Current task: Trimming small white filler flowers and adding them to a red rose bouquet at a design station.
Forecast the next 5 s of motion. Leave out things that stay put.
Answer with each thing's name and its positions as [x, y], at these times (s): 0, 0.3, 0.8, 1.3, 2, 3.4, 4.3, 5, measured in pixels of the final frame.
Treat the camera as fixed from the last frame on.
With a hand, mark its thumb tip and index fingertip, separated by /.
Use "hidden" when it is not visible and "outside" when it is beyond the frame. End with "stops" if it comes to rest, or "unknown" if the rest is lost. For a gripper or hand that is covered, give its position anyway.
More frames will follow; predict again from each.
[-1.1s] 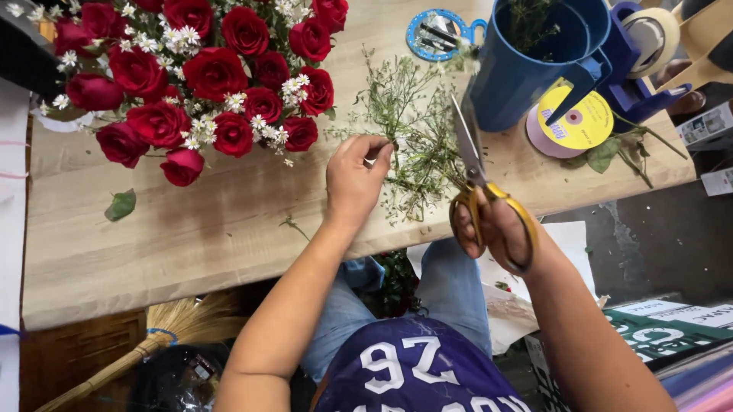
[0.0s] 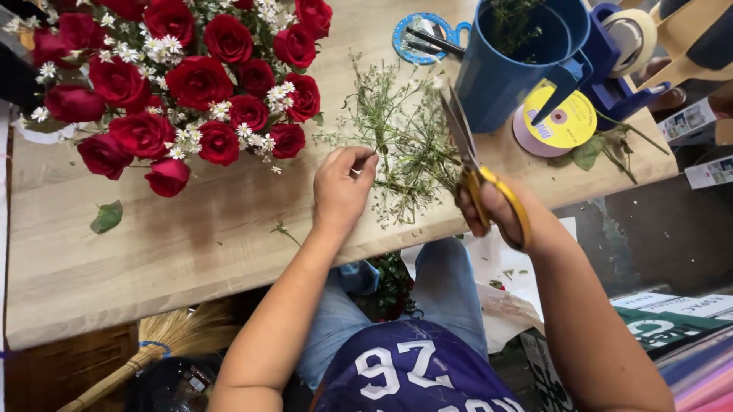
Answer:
yellow-handled scissors: [472, 169] [481, 158] [458, 171] [468, 166] [443, 193] [448, 191] [424, 209] [427, 207]
right hand: [479, 187]/[462, 205] [480, 179]/[467, 193] [441, 191]/[452, 198] [446, 184]/[458, 197] [457, 211]/[437, 234] [461, 209]/[445, 233] [421, 227]/[434, 244] [424, 224]/[435, 245]

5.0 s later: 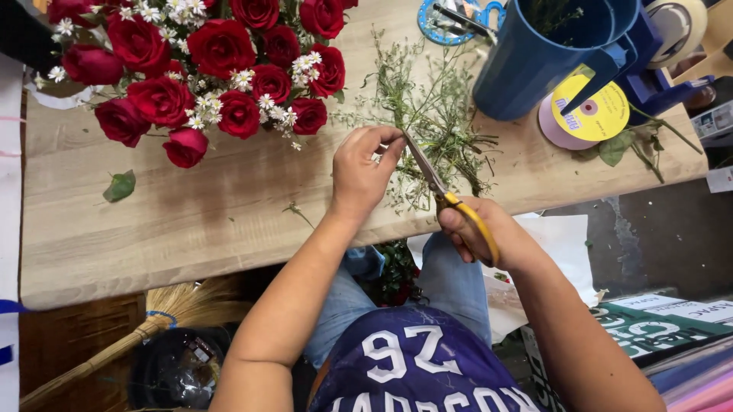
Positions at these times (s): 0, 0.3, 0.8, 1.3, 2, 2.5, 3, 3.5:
yellow-handled scissors: [444, 195] [454, 201] [491, 170] [473, 175] [485, 171] [488, 175] [480, 184] [477, 178]
small white flower sprig: [438, 96] [437, 93] [436, 97] [441, 100] [423, 95] [411, 104] [403, 100] [414, 107]
right hand: [440, 212]/[449, 234] [441, 226]/[451, 224] [471, 185]/[483, 198] [456, 194]/[468, 206] [476, 182]/[472, 206] [484, 188]/[478, 207] [474, 203]/[475, 215] [467, 198]/[472, 209]

